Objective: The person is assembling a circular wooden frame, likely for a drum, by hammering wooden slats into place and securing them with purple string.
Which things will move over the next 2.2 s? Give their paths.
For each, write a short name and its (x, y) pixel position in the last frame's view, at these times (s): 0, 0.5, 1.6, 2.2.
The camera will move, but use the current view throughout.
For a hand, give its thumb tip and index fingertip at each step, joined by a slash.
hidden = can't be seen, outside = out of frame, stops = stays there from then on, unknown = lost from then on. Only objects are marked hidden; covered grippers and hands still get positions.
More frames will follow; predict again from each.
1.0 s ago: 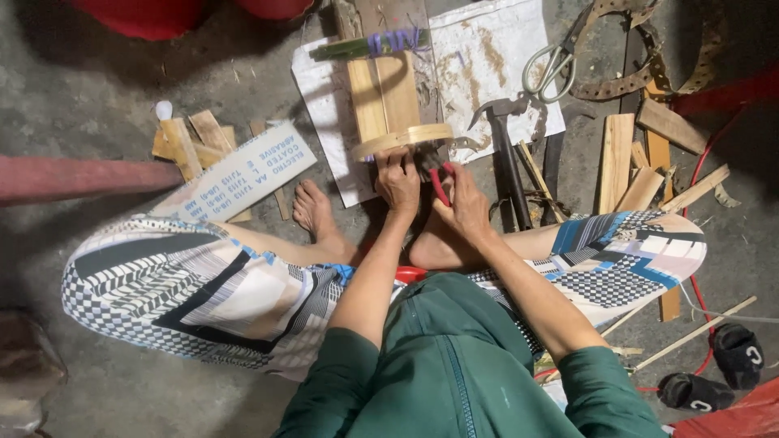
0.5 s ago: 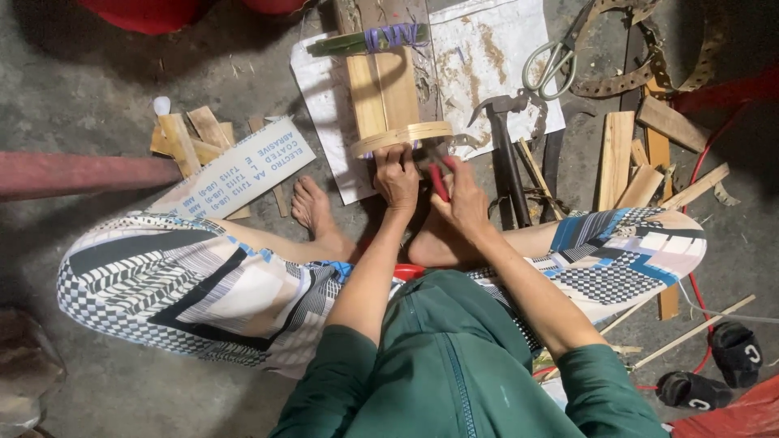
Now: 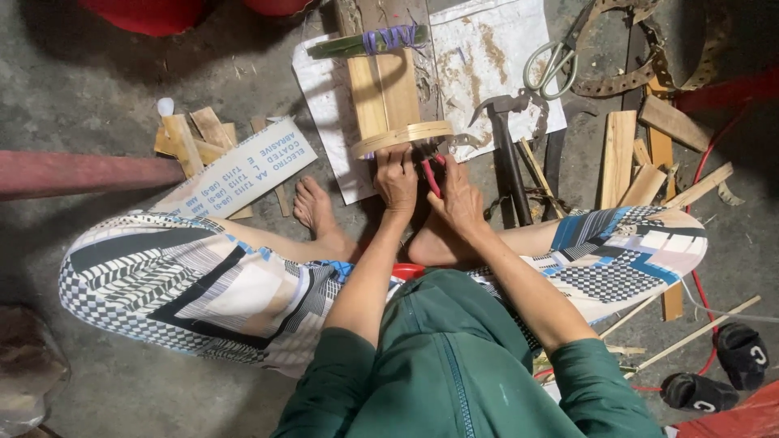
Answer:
left hand: (409, 149)/(408, 149) (389, 153)/(375, 165) (383, 140)/(361, 132) (387, 145)/(369, 135)

